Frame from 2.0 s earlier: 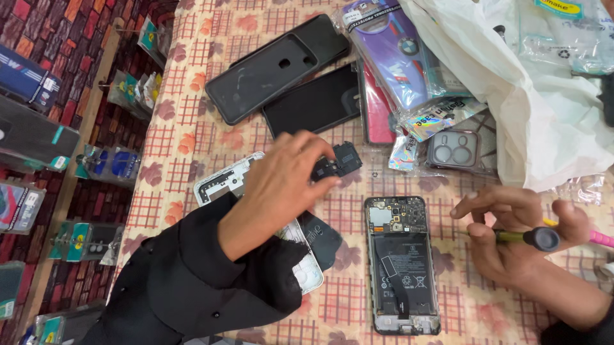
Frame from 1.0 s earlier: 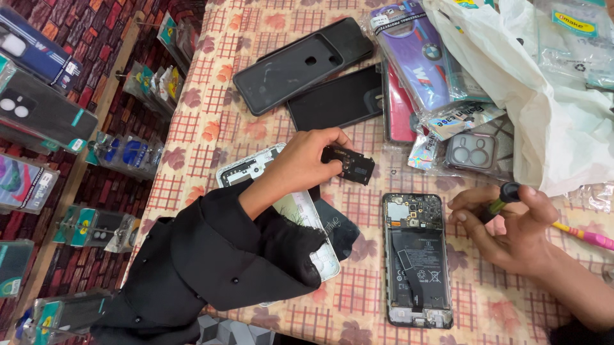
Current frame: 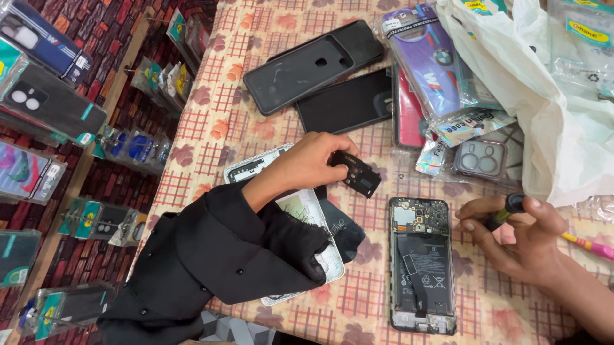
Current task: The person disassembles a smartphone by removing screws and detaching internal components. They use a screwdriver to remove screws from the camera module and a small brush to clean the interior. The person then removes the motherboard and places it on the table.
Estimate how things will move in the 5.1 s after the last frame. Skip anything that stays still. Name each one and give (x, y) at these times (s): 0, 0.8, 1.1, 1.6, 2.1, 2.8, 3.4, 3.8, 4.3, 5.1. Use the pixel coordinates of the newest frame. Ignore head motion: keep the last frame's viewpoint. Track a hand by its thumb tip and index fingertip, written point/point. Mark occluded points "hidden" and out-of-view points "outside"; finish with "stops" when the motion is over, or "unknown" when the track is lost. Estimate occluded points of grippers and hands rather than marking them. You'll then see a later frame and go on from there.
black plastic motherboard cover: (355, 173) (356, 174) (357, 174) (365, 213) (370, 230) (368, 232) (368, 232) (367, 232) (368, 224) (376, 216)
green and black screwdriver: (502, 214) (495, 216) (491, 216) (512, 170) (429, 182) (426, 186) (433, 210) (428, 203) (426, 186) (422, 165)
left hand: (343, 170)/(353, 158) (344, 171)/(356, 159) (346, 171)/(361, 157) (348, 220)/(356, 217) (362, 233)/(372, 239) (359, 234)/(372, 239) (358, 233)/(370, 240) (362, 237)/(369, 241) (358, 231)/(367, 231) (359, 214)/(367, 201)
right hand: (473, 226)/(518, 203) (479, 226)/(461, 222) (476, 234)/(478, 199) (466, 208)/(510, 148) (395, 211)/(473, 145) (394, 216)/(470, 159) (413, 225)/(440, 190) (406, 217)/(462, 181) (402, 209)/(465, 158) (398, 195)/(453, 131)

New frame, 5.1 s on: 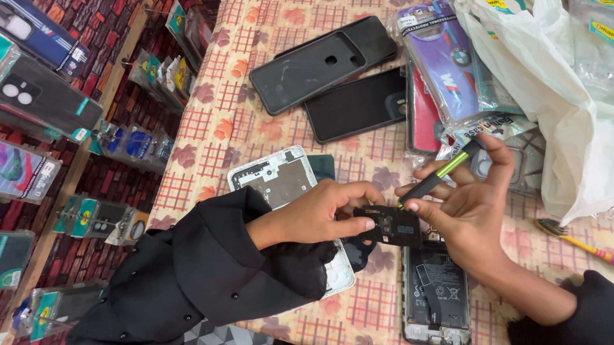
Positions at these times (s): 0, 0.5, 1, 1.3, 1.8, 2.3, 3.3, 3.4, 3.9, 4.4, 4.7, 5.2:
black plastic motherboard cover: (390, 226) (386, 231) (391, 277) (392, 275) (392, 274) (392, 268) (390, 270) (390, 271) (389, 265) (389, 262) (391, 263) (387, 257)
green and black screwdriver: (439, 173) (451, 175) (460, 203) (453, 214) (454, 216) (452, 213) (450, 225) (452, 232) (451, 222) (450, 228) (448, 219) (452, 242)
left hand: (371, 224)/(379, 210) (371, 229)/(380, 215) (372, 260)/(383, 277) (374, 263)/(384, 277) (372, 259)/(383, 274) (373, 255)/(383, 268) (370, 259)/(385, 271) (370, 259)/(380, 269) (371, 252)/(379, 266) (371, 247)/(384, 264) (373, 250)/(385, 265) (372, 248)/(382, 261)
right hand: (412, 204)/(474, 139) (421, 203)/(497, 135) (427, 240)/(514, 160) (425, 249)/(506, 172) (428, 248)/(507, 175) (424, 247)/(501, 177) (425, 253)/(499, 193) (428, 254)/(501, 204) (425, 241)/(463, 193) (422, 245)/(494, 203) (420, 248)/(490, 186) (441, 250)/(433, 235)

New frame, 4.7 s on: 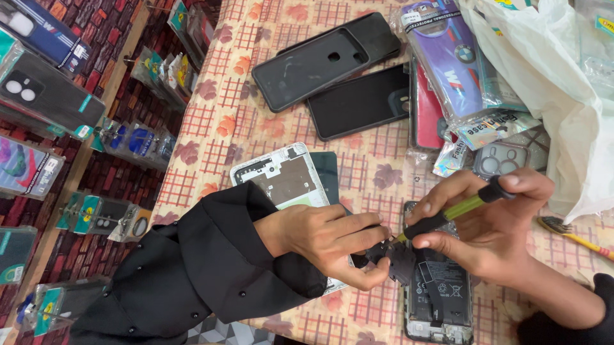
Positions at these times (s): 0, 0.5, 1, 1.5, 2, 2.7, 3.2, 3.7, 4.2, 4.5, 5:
black plastic motherboard cover: (391, 258) (387, 252) (389, 250) (395, 245) (426, 203) (456, 227) (436, 224) (439, 226) (435, 222) (435, 221) (440, 223)
green and black screwdriver: (449, 214) (453, 237) (448, 214) (530, 201) (484, 208) (484, 214) (481, 209) (479, 203) (476, 198) (477, 205) (483, 205)
left hand: (374, 245)/(386, 260) (373, 243)/(383, 256) (376, 247)/(384, 251) (375, 241)/(382, 245) (409, 209)/(417, 186) (408, 177)/(410, 160) (419, 247)/(423, 197) (420, 246)/(424, 198) (422, 244)/(422, 207) (419, 243)/(420, 217) (416, 241)/(415, 226)
right hand: (421, 243)/(491, 181) (442, 245)/(434, 230) (415, 236)/(466, 194) (473, 216)/(580, 181) (449, 255)/(465, 185) (454, 262)/(444, 204) (442, 257)/(432, 205) (444, 253)/(438, 205) (459, 244)/(452, 189) (455, 244)/(447, 196) (481, 208)/(470, 192)

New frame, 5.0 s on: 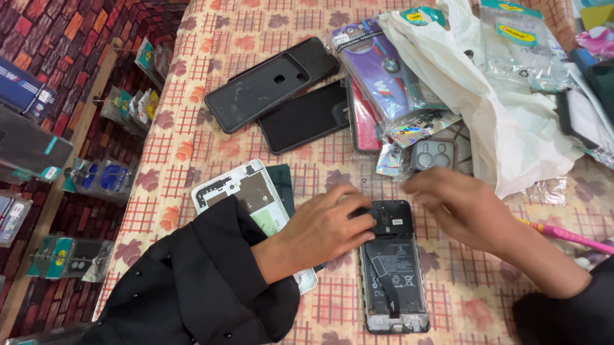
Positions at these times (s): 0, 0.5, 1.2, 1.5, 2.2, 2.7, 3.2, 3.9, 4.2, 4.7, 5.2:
green and black screwdriver: (422, 198) (426, 197) (435, 191) (431, 196) (411, 201) (417, 212) (419, 201) (408, 242) (410, 234) (415, 205) (414, 202)
left hand: (370, 238)/(368, 224) (348, 245)/(388, 227) (353, 239)/(397, 231) (352, 239)/(397, 229) (350, 239)/(397, 230) (345, 239)/(396, 225) (371, 241)/(376, 212) stops
right hand: (423, 201)/(410, 188) (432, 213)/(435, 189) (421, 209)/(463, 182) (417, 212)/(456, 188) (409, 220)/(426, 194) (400, 219)/(431, 198) (418, 222)/(438, 196) (414, 257)/(425, 254) (408, 252)/(426, 240) (418, 235)/(434, 206) (414, 219)/(433, 186)

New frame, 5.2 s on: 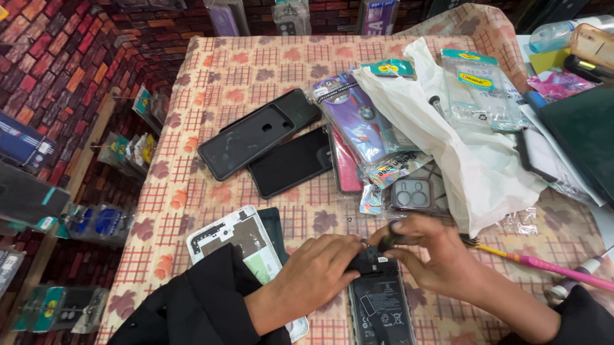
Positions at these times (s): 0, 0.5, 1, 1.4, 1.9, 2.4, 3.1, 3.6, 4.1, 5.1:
green and black screwdriver: (390, 238) (390, 242) (384, 244) (389, 238) (403, 236) (411, 233) (400, 246) (387, 254) (401, 244) (401, 254)
left hand: (355, 278)/(359, 247) (354, 276)/(358, 249) (351, 279)/(356, 243) (349, 279)/(355, 245) (348, 280)/(361, 247) (350, 280)/(356, 241) (338, 273)/(343, 258) (356, 272)/(352, 253) (352, 277)/(352, 256) (353, 277)/(353, 256)
right hand: (391, 253)/(404, 223) (376, 256)/(399, 228) (384, 257)/(394, 227) (389, 250)/(395, 222) (384, 255)/(416, 220) (399, 249)/(433, 229) (390, 262)/(415, 236) (388, 266)/(402, 251) (399, 260)/(416, 234) (398, 262)/(416, 250)

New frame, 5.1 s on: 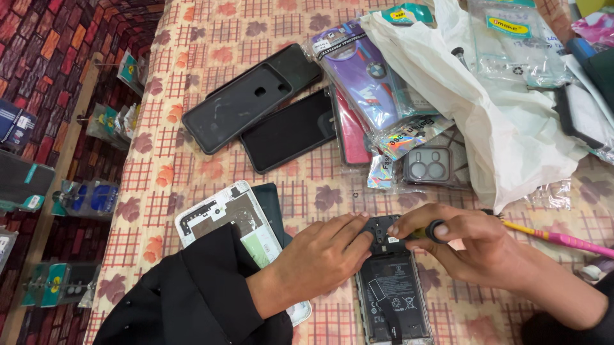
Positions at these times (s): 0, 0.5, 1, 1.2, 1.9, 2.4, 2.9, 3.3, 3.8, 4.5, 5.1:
green and black screwdriver: (420, 233) (415, 232) (414, 215) (409, 216) (410, 213) (428, 206) (451, 198) (443, 207) (430, 223) (427, 223) (408, 227)
left hand: (365, 257)/(364, 235) (370, 264)/(368, 230) (372, 272)/(372, 220) (366, 260)/(376, 221) (367, 259)/(370, 219) (372, 259)/(362, 206) (367, 262)/(366, 215) (363, 262)/(370, 216) (362, 259)/(369, 222) (362, 258)/(369, 221) (362, 261)/(365, 217)
right hand: (416, 240)/(440, 230) (403, 245)/(430, 222) (406, 237)/(439, 209) (404, 233)/(434, 204) (411, 229)/(433, 201) (400, 222)/(450, 181) (428, 212)/(493, 181) (423, 221)/(477, 191) (411, 237)/(457, 216) (411, 232)/(452, 214) (411, 256)/(425, 229)

